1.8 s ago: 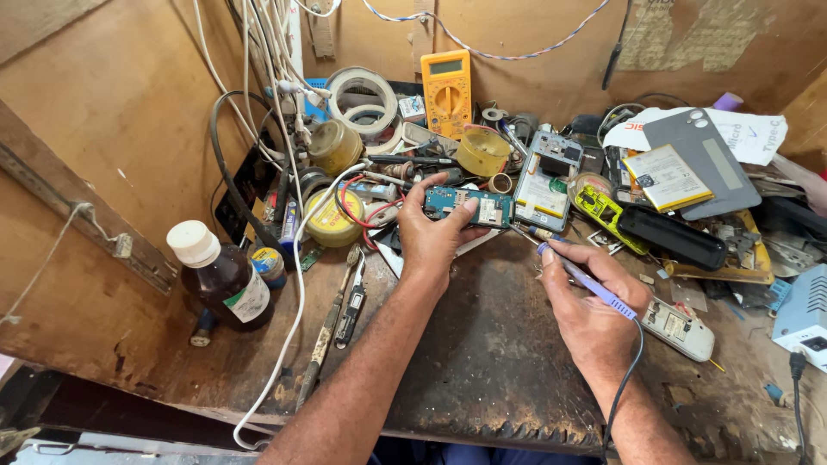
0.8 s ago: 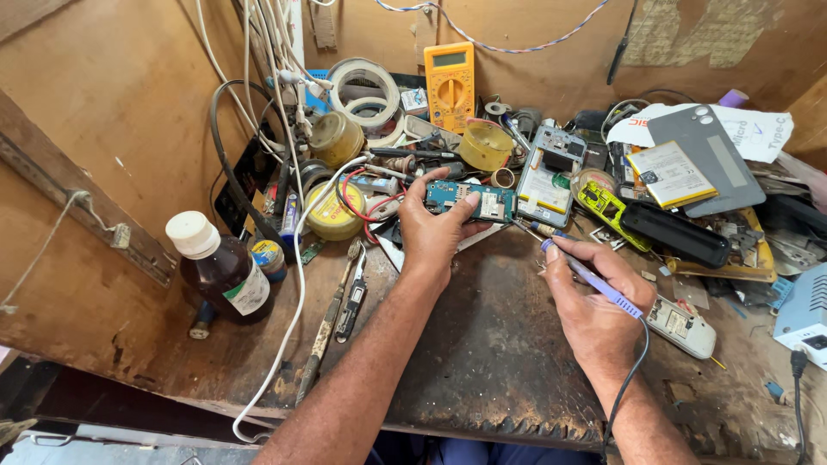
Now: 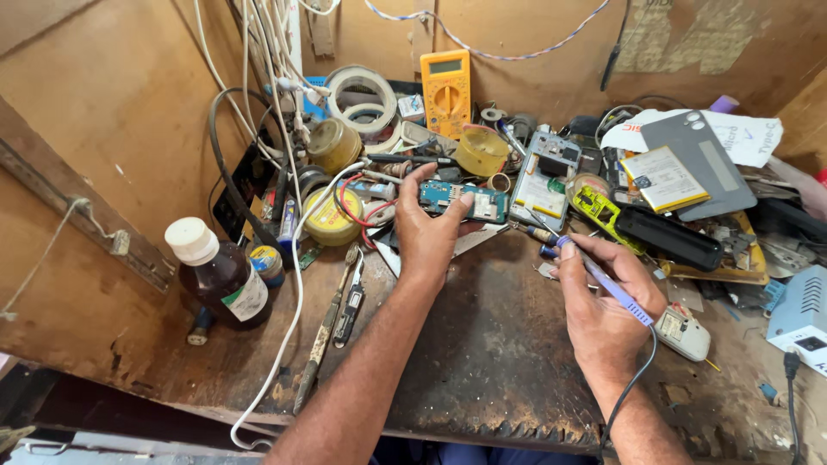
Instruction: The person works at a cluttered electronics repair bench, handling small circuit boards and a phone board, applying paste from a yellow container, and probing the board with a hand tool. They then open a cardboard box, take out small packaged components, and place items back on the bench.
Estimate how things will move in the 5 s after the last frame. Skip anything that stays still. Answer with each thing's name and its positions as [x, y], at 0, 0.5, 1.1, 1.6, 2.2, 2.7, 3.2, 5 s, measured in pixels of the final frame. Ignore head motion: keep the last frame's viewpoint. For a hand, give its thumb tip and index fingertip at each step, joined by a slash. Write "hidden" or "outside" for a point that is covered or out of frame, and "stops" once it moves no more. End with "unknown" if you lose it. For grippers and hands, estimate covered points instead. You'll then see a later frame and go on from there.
teal phone circuit board: [465, 201] [453, 229] [439, 225] [437, 223] [437, 224] [414, 209] [409, 204] [417, 215]
purple soldering iron: [598, 274] [612, 281] outside outside outside outside stops
left hand: [469, 199]/[439, 168] [461, 219]/[442, 178] [459, 208]/[439, 168] [450, 210]/[439, 173] [450, 213]/[444, 176] [428, 213]/[425, 192] [417, 206]/[410, 208] [420, 207]/[420, 204]
right hand: [567, 248]/[574, 240] [577, 245]/[588, 242] outside outside outside outside outside outside

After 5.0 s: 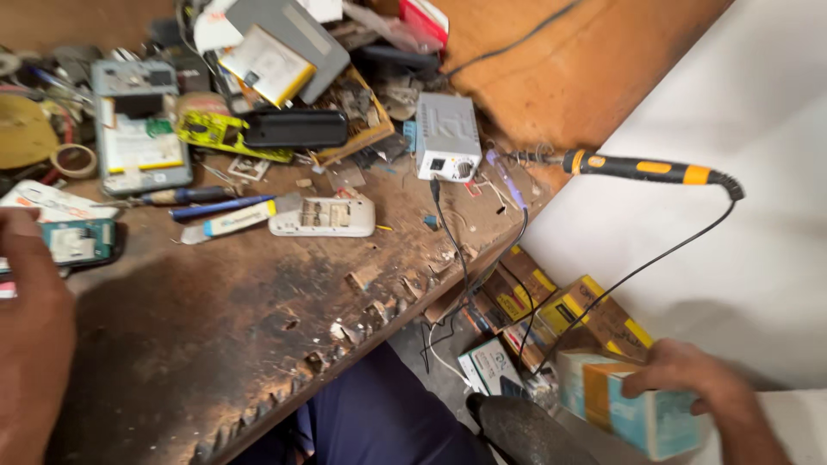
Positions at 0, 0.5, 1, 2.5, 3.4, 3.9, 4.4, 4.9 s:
teal phone circuit board: [65, 245] [99, 244] hidden [31, 239] stops
blue and brown cardboard box: [629, 404] [738, 258] outside [220, 181] [201, 168] [210, 168] [176, 160] [227, 175]
left hand: [27, 242]/[30, 237] [85, 220]/[50, 190] [76, 185]/[125, 171] [77, 185]/[189, 161] [64, 201]/[166, 163] [61, 199]/[160, 163] [50, 197]/[162, 170] [48, 189]/[159, 176]
right hand: [632, 388]/[648, 371] [691, 273]/[701, 237] [474, 90]/outside [209, 75]/[210, 62] [259, 68]/[258, 66] [261, 61]/[270, 70] outside/[313, 29] [329, 151]/[329, 121]

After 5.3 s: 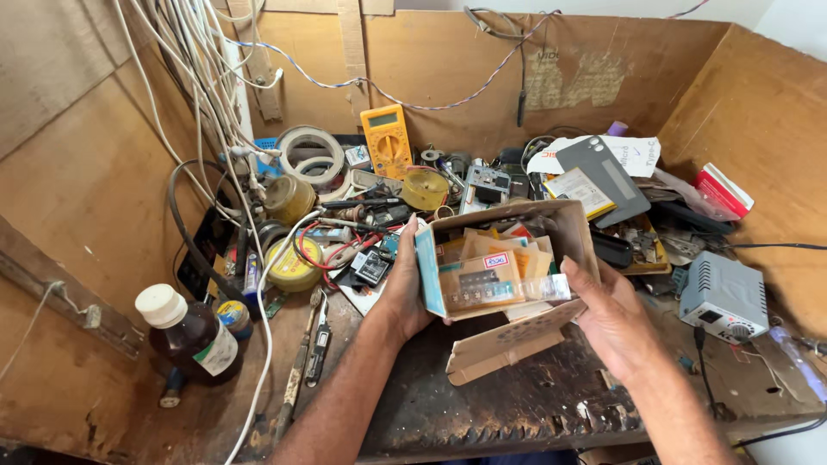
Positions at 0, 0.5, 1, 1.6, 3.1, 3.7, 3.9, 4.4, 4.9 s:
bunch of clear component packets: [488, 278] [488, 278] [488, 278] [488, 278] [494, 259] [471, 212] [465, 198] [483, 231] [469, 224]
left hand: [410, 218]/[467, 230] [411, 225]/[439, 217] [438, 232]/[428, 213] [447, 225]/[424, 205] [467, 281]/[471, 242] [468, 206]/[450, 198] [459, 198]/[453, 189] [471, 228]/[471, 213] [460, 222]/[460, 212]
right hand: [572, 267]/[556, 252] [580, 266]/[567, 255] [581, 270]/[567, 266] [558, 284]/[571, 279] [537, 299]/[549, 275] [538, 296]/[547, 272] [537, 296]/[548, 271] [523, 235]/[521, 224] [535, 221]/[527, 227]

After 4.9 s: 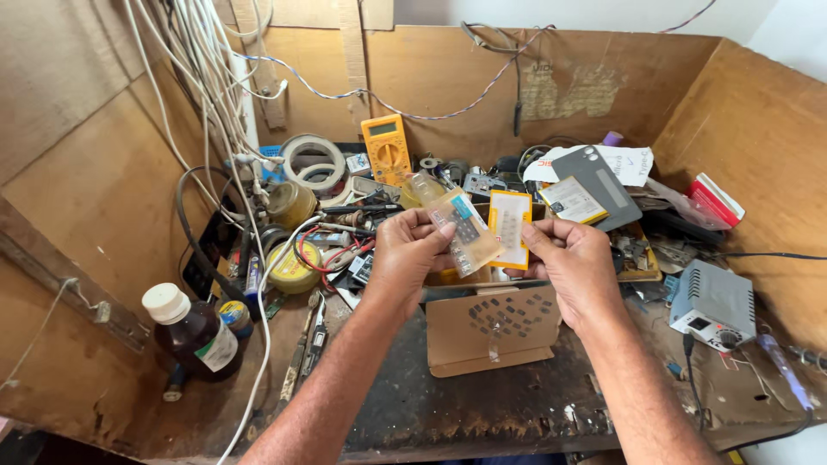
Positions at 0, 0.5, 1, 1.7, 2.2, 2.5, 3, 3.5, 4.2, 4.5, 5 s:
bunch of clear component packets: [461, 230] [479, 231] [441, 212] [440, 229] [438, 231] [439, 230] [452, 240] [445, 242] [428, 240] [429, 239] [437, 237]
yellow-edged white packet: [509, 229] [484, 214] [456, 202] [452, 214] [450, 214] [451, 213] hidden hidden hidden hidden hidden
orange packet with blue insert: hidden hidden [468, 264] [495, 244] [491, 257] [520, 253] [494, 220] [461, 228] [436, 222] [437, 222] hidden
small orange packet with red label: hidden hidden hidden hidden hidden hidden hidden hidden [489, 250] [510, 218] [442, 228]
left hand: [454, 227]/[454, 218] [470, 221]/[463, 217] [431, 203]/[438, 196] [438, 222]/[439, 215] [431, 225]/[438, 209] [429, 221]/[429, 210] [447, 229]/[451, 214] [422, 212]/[442, 210] [431, 225]/[421, 204] [432, 224]/[423, 205] [441, 220]/[437, 208]
right hand: [527, 227]/[519, 233] [499, 219]/[491, 223] [471, 260]/[496, 253] [520, 238]/[526, 231] [499, 267]/[506, 245] [535, 245]/[532, 231] [530, 243]/[532, 235] [485, 263]/[481, 248] [490, 270]/[502, 246] [535, 230]/[538, 225] [477, 231]/[482, 234]

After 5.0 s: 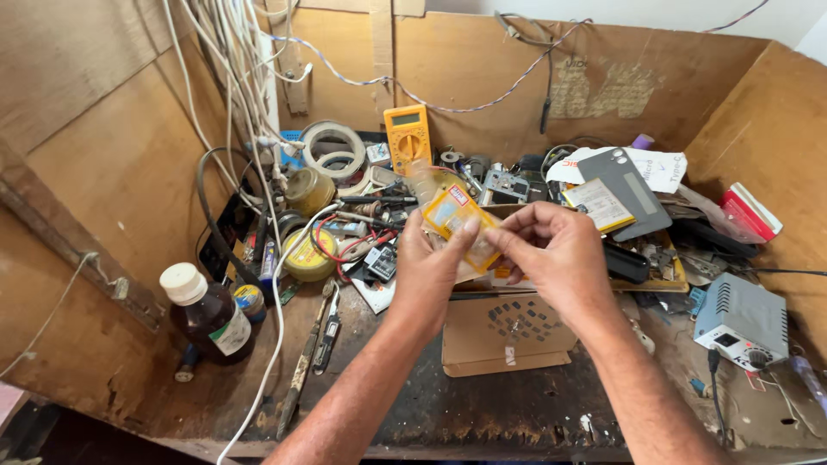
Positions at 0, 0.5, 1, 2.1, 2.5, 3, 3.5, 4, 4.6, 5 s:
orange-edged white packet: [517, 260] [519, 261] [538, 225] [455, 226] stops
yellow packet with green squares: hidden hidden hidden [475, 274] [475, 274] [504, 246] [536, 215] [474, 220] [460, 218] [460, 222]
right hand: [498, 231]/[502, 234] [533, 267]/[537, 233] [567, 256]/[573, 258] [510, 267]/[518, 226] [509, 255]/[519, 228] [497, 271]/[507, 255] [568, 225]/[564, 212] [506, 231]/[502, 223] [501, 263]/[501, 257] [476, 293]/[475, 272]

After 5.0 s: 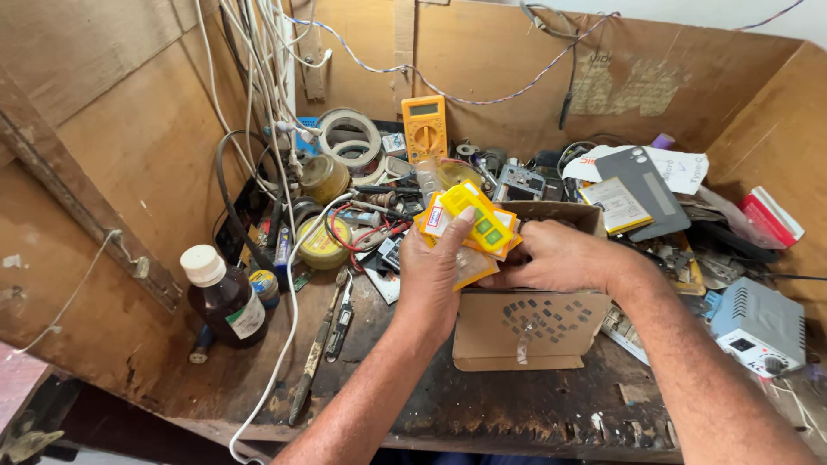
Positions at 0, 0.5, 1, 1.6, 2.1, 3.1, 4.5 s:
bunch of clear component packets: [465, 231] [466, 232] [460, 235] [473, 241] [522, 204] [543, 248] [499, 244]
yellow packet with green squares: [477, 216] [477, 216] [474, 217] [491, 228] [535, 220] [532, 263] [494, 266]
yellow KAIONI packet: hidden hidden [536, 234] [544, 220] [564, 227] [593, 206] [440, 204]
left hand: [469, 214]/[471, 205] [468, 213]/[468, 203] [468, 216]/[470, 207] [486, 226]/[485, 212] [529, 228]/[518, 173] [515, 253]/[545, 233] [441, 204]/[446, 205]
right hand: [489, 290]/[488, 269] [499, 299]/[490, 283] [547, 227]/[541, 228] [572, 242]/[573, 242] [580, 232]/[582, 227] [608, 215]/[624, 219] [576, 314]/[602, 293]

